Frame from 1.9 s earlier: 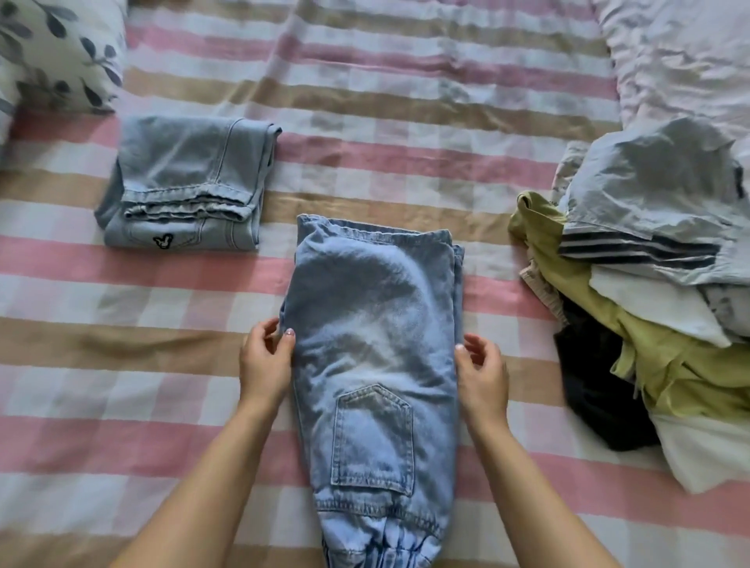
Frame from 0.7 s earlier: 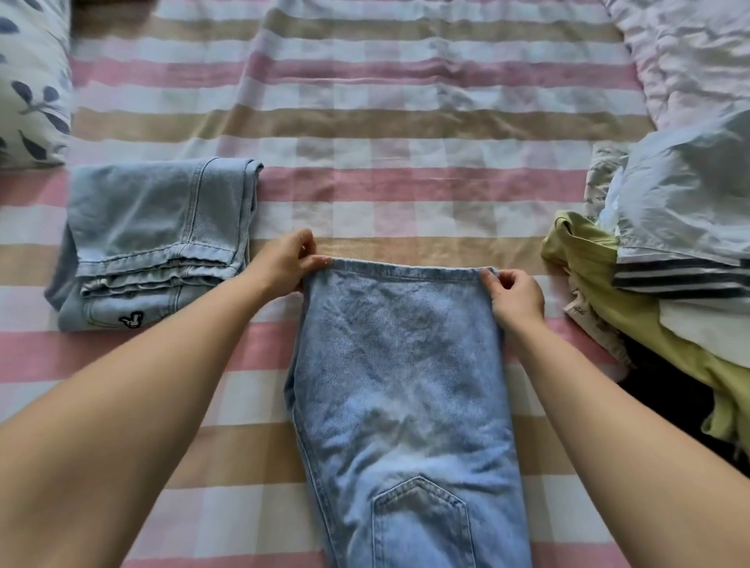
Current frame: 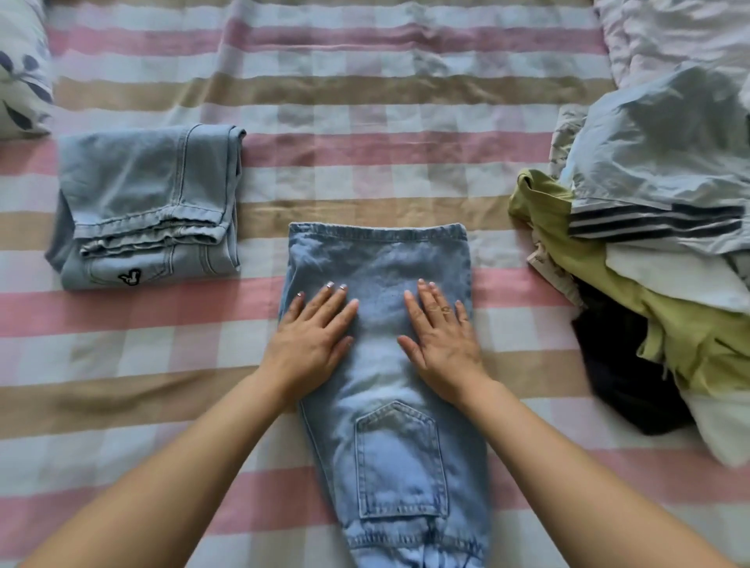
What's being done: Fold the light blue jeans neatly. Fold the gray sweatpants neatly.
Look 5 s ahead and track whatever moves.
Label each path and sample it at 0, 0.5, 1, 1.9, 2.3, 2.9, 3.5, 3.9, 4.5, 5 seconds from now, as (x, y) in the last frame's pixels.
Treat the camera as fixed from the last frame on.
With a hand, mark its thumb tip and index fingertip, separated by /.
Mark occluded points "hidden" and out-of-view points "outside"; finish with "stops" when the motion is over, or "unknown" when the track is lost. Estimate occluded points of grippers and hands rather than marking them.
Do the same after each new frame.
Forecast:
light blue elastic-waist jeans: (387, 386) (389, 398) (391, 387) (379, 316) (383, 318) (243, 237) (177, 210) stops
left hand: (356, 336)/(356, 301) (349, 541)/(375, 498) (374, 525)/(359, 489) (338, 259)/(335, 292) (316, 289)/(272, 292) (120, 200)/(120, 229) (37, 155)/(9, 138) (157, 171)/(139, 126) (233, 167)/(242, 160) (666, 231)/(655, 223)
right hand: (394, 334)/(401, 290) (473, 526)/(445, 496) (452, 526)/(451, 493) (429, 258)/(432, 267) (439, 283)/(472, 275) (269, 176)/(297, 178) (185, 163)/(205, 123) (156, 173)/(153, 128) (284, 199)/(285, 198) (698, 235)/(673, 226)

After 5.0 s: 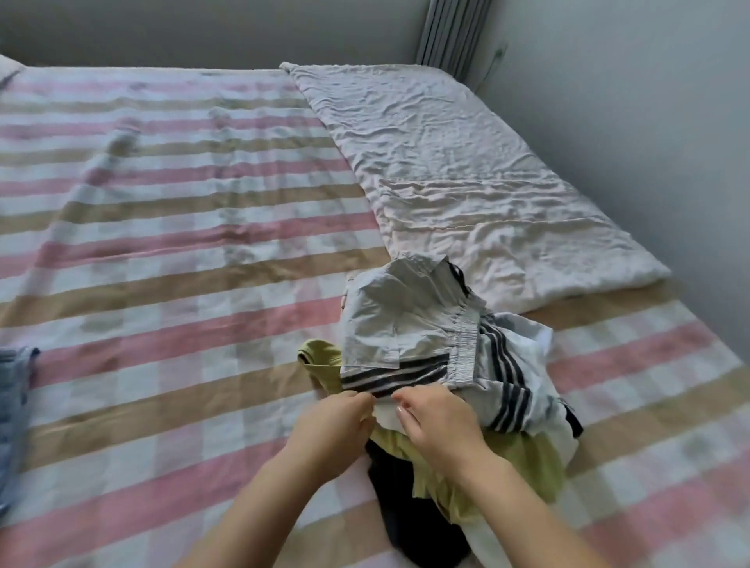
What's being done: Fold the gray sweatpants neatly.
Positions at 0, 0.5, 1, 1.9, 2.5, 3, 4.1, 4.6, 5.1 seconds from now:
gray sweatpants with black stripes: (428, 334) (418, 330) (375, 362) (98, 426) hidden hidden hidden hidden outside
left hand: (373, 405)/(375, 393) (452, 369)/(457, 360) (268, 392)/(280, 415) unknown
right hand: (396, 403)/(389, 392) (478, 376)/(470, 351) (416, 354)/(408, 328) unknown

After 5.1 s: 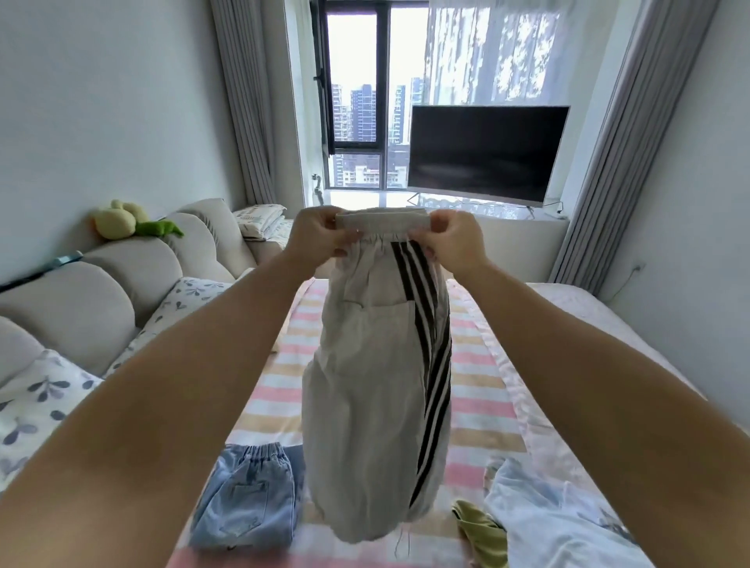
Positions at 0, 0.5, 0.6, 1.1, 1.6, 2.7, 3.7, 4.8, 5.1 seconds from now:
gray sweatpants with black stripes: (377, 381) (376, 386) (376, 425) (368, 534) outside outside outside outside (369, 562)
left hand: (360, 238)/(357, 221) (358, 350)/(354, 350) (358, 388)/(353, 394) outside outside outside outside (336, 489)/(327, 483) (347, 458)/(345, 456)
right hand: (406, 231)/(416, 237) (402, 347)/(407, 361) (401, 389)/(406, 402) outside outside outside outside (400, 490)/(407, 487) (395, 459)/(394, 467)

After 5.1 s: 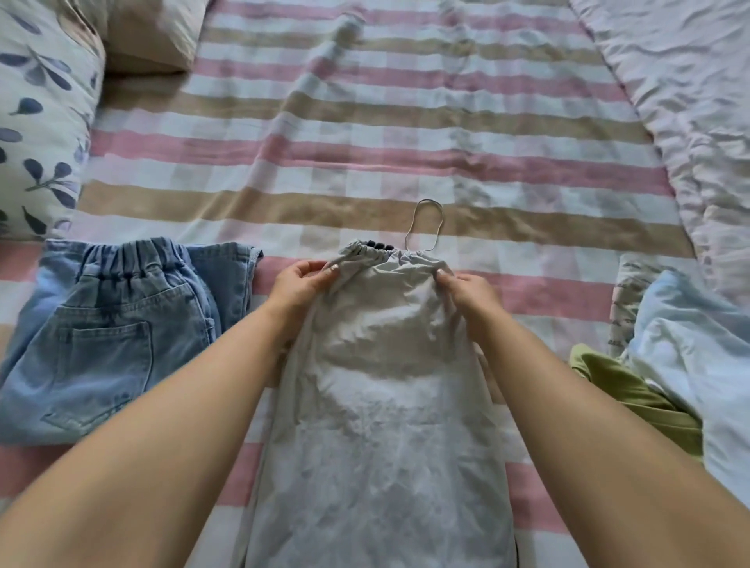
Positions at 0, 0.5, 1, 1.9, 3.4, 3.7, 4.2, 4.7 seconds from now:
gray sweatpants with black stripes: (384, 439) (387, 448) (387, 448) (381, 554) (380, 567) (382, 561) stops
left hand: (336, 271)/(332, 266) (382, 284)/(396, 267) (376, 342)/(377, 309) outside outside outside outside (381, 562)/(386, 515)
right hand: (436, 273)/(432, 286) (421, 287)/(407, 257) (391, 330)/(396, 290) outside outside/(444, 543) outside outside (457, 543)/(449, 504)

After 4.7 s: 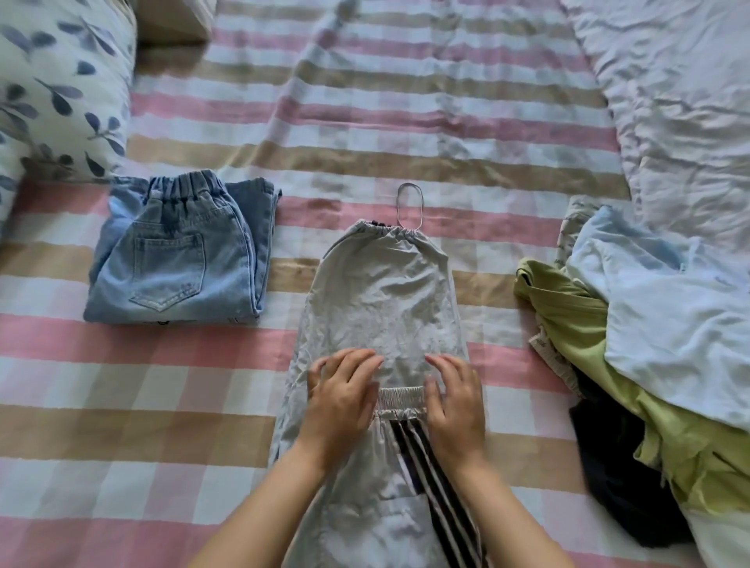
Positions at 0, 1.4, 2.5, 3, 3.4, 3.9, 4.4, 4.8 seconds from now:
gray sweatpants with black stripes: (381, 392) (377, 471) (379, 481) (385, 483) (276, 387) (179, 241) (172, 237) (172, 237)
left hand: (376, 378)/(380, 359) (291, 511)/(293, 521) (388, 557)/(377, 548) (322, 472)/(310, 471) (198, 376)/(181, 365) (104, 227)/(86, 226) (189, 202)/(170, 165) (175, 193)/(172, 165)
right hand: (429, 373)/(425, 356) (457, 512)/(441, 514) (456, 472)/(468, 469) (436, 496)/(447, 508) (345, 392)/(343, 385) (231, 241)/(251, 236) (186, 210)/(193, 170) (182, 204)/(193, 170)

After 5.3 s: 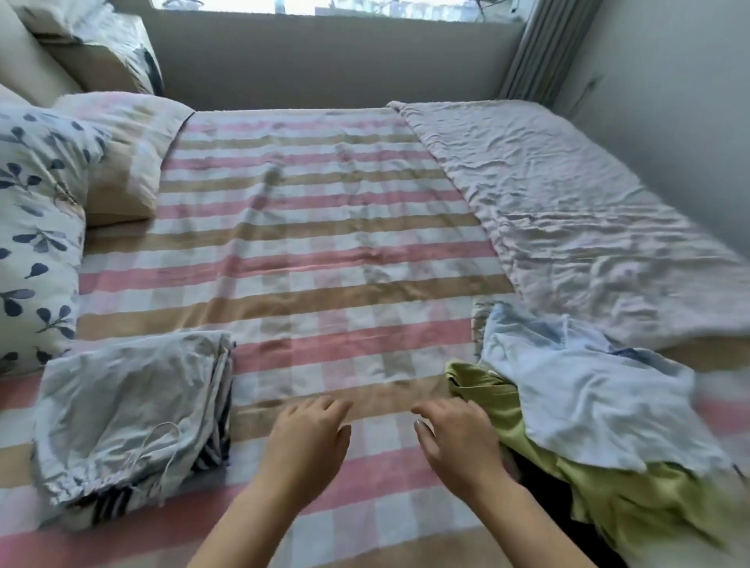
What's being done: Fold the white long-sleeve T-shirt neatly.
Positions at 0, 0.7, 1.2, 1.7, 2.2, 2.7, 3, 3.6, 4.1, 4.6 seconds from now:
white long-sleeve T-shirt: (609, 404) (643, 397) (649, 396) (713, 389) outside hidden hidden outside outside (336, 548)
left hand: (351, 414)/(358, 387) (626, 471)/(615, 448) (606, 411)/(605, 422) (605, 376)/(613, 384) (744, 177)/outside unknown
right hand: (415, 414)/(404, 402) (632, 480)/(625, 446) (701, 487)/(684, 447) (748, 420)/(749, 414) outside outside unknown

